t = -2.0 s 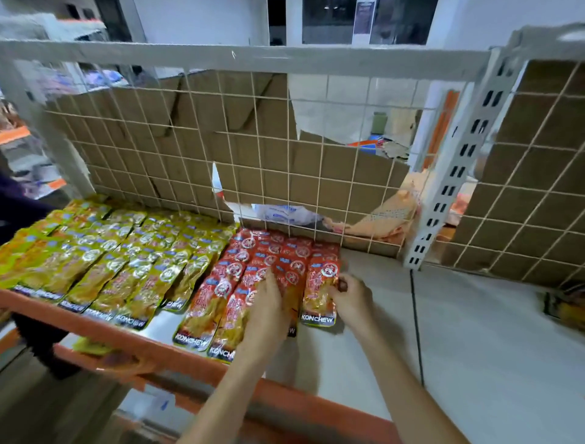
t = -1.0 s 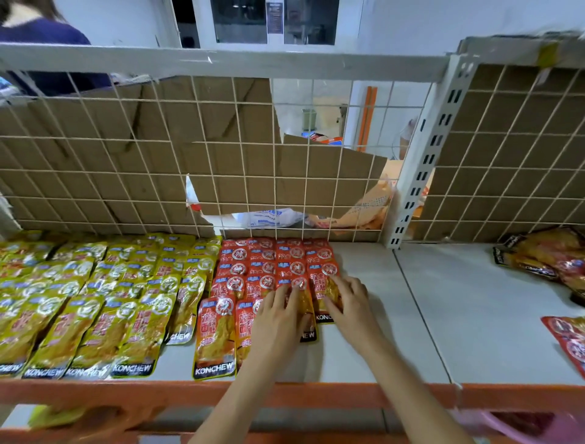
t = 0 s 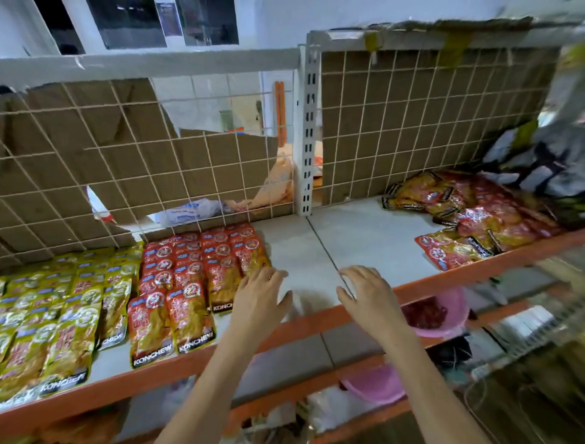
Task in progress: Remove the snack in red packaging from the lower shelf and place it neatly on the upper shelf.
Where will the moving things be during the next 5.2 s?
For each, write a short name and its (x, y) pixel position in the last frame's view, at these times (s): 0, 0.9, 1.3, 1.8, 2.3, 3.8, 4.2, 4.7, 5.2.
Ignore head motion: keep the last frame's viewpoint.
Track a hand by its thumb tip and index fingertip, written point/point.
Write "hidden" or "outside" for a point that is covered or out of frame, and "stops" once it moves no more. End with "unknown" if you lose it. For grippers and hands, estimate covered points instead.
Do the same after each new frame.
red Konchew snack packet: hidden hidden hidden hidden (453, 195) (466, 183) (468, 256) (454, 410) (329, 405)
red Konchew snack packet: hidden hidden hidden hidden (473, 182) (501, 166) (471, 222) (433, 312) (355, 302)
left hand: (289, 299)/(284, 286) (522, 271)/(510, 257) (490, 202)/(477, 193) (438, 189)/(416, 180) (448, 197)/(442, 192) (462, 191)/(452, 181) (469, 263)/(455, 257) (450, 418)/(438, 409) (325, 413)/(304, 398)
right hand: (338, 285)/(339, 268) (580, 313)/(570, 300) (535, 223)/(529, 217) (468, 190)/(474, 184) (468, 188)/(473, 179) (493, 164)/(487, 161) (463, 221)/(458, 216) (424, 307)/(422, 305) (347, 294)/(348, 294)

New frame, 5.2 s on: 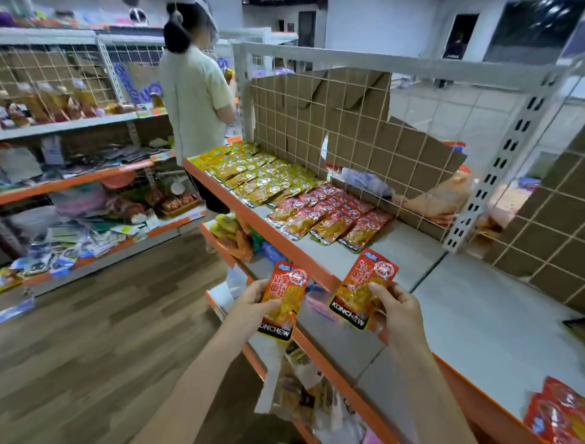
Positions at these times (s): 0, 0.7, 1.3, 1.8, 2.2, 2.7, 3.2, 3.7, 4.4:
red Konchew snack packet: (283, 300) (324, 237) (324, 244) (325, 244) (328, 245) (325, 241) (327, 239) (322, 232) (322, 232)
red Konchew snack packet: (363, 288) (352, 247) (354, 250) (353, 245) stops
left hand: (279, 302)/(280, 284) (318, 234)/(322, 213) (313, 251)/(318, 224) (315, 249)/(318, 228) (320, 253)/(320, 229) (325, 257)/(334, 239) (323, 263)/(336, 240) (326, 255)/(333, 241) outside
right hand: (367, 283)/(367, 282) (358, 249)/(359, 243) (361, 246)/(370, 238) (350, 237)/(365, 236) (346, 237)/(366, 236) (345, 236)/(367, 231) (345, 233)/(367, 229) (367, 257)/(387, 252) outside

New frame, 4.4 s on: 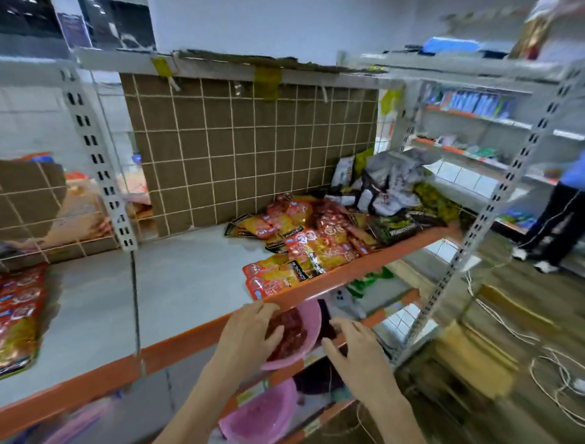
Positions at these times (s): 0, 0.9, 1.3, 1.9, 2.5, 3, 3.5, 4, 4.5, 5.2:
red Konchew snack packet: hidden (284, 226) (282, 226) (287, 213) (309, 203) (273, 250) (159, 414) outside outside outside
red Konchew snack packet: hidden (302, 212) (295, 211) (314, 201) (337, 199) (298, 236) (205, 331) (74, 357) (20, 347) (23, 365)
left hand: (284, 323)/(278, 307) (285, 218)/(263, 218) (288, 221)/(259, 213) (290, 211)/(272, 208) (306, 200)/(303, 201) (267, 251)/(268, 249) (150, 412)/(150, 403) outside outside outside
right hand: (322, 333)/(325, 317) (307, 214)/(309, 217) (293, 214)/(297, 208) (314, 200)/(315, 196) (336, 197)/(338, 192) (300, 230)/(295, 227) (209, 325)/(207, 320) (81, 347)/(81, 330) (21, 341)/(35, 324) (42, 329)/(42, 320)

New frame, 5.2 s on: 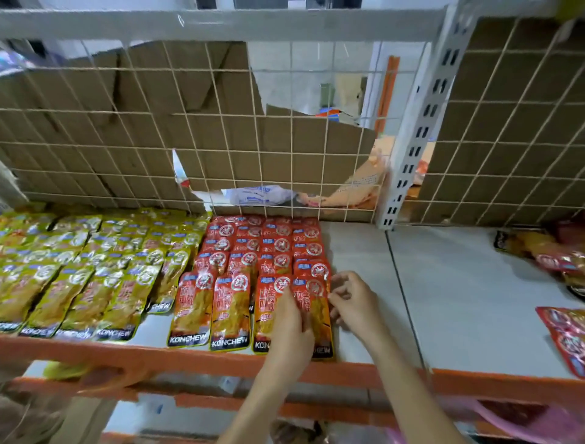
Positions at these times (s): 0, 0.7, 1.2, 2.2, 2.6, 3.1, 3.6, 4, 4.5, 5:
left hand: (303, 310)/(289, 280) (287, 316)/(282, 287) (288, 313)/(285, 279) (285, 311)/(282, 281) (382, 367)/(372, 350) outside outside outside outside/(584, 241) outside
right hand: (330, 291)/(331, 282) (296, 325)/(316, 276) (297, 328)/(317, 279) (306, 320)/(325, 281) (446, 401)/(460, 376) outside outside outside outside outside

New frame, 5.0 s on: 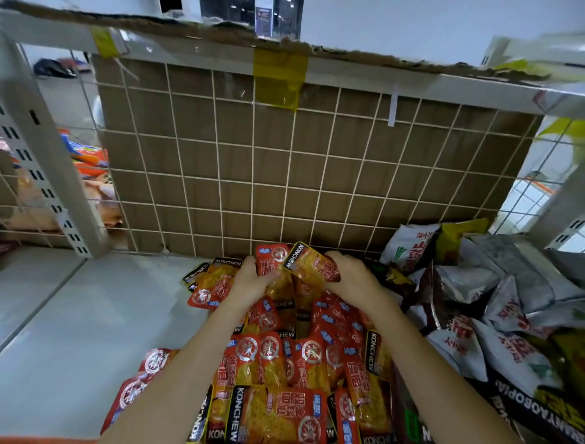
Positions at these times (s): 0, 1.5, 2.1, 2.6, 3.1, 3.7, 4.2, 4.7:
red Konchew snack packet: (274, 273) (143, 384) outside outside outside (6, 275) (17, 270) (17, 267)
red Konchew snack packet: (313, 265) (251, 337) outside outside (30, 277) (34, 275) (40, 270) (34, 268)
left hand: (281, 270)/(267, 262) (142, 366)/(143, 360) outside outside outside (15, 264)/(31, 242) (19, 263)/(35, 250) (20, 262)/(33, 246)
right hand: (322, 281)/(323, 255) (245, 317)/(248, 323) outside outside (24, 262)/(45, 245) (25, 277)/(44, 257) (29, 273)/(50, 252) (25, 273)/(47, 253)

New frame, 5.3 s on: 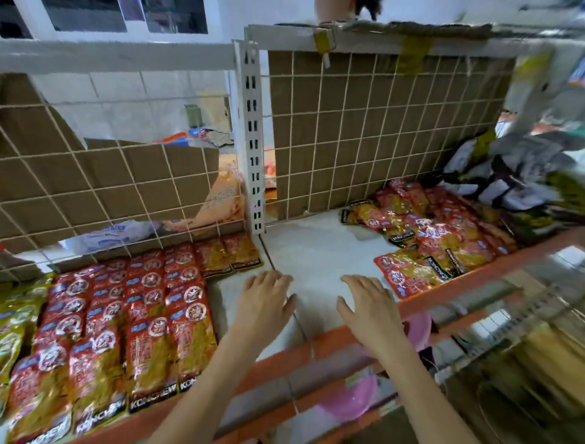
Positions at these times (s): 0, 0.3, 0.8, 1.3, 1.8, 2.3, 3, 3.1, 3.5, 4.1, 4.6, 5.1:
red Konchew snack packet: hidden hidden hidden (421, 188) (394, 195) (402, 193) (434, 193) (435, 201) (437, 229) (439, 367) outside (231, 303)
red Konchew snack packet: hidden hidden hidden (439, 191) (420, 196) (426, 195) (475, 193) (481, 194) (477, 206) (445, 304) (362, 353) (278, 263)
left hand: (293, 298)/(287, 294) (393, 317)/(380, 312) (482, 284)/(466, 266) (432, 198)/(415, 194) (401, 189)/(382, 196) (409, 190)/(399, 194) (432, 181)/(426, 181) (433, 187)/(424, 190) (448, 211)/(414, 218) (430, 356)/(415, 353) outside (225, 289)/(206, 289)
right hand: (338, 296)/(340, 279) (447, 322)/(444, 304) (542, 323)/(532, 311) (470, 216)/(464, 211) (424, 203)/(425, 191) (423, 198)/(420, 190) (467, 191)/(468, 185) (471, 192)/(473, 186) (472, 202)/(463, 196) (438, 302)/(437, 293) (355, 345)/(348, 329) (274, 259)/(280, 253)

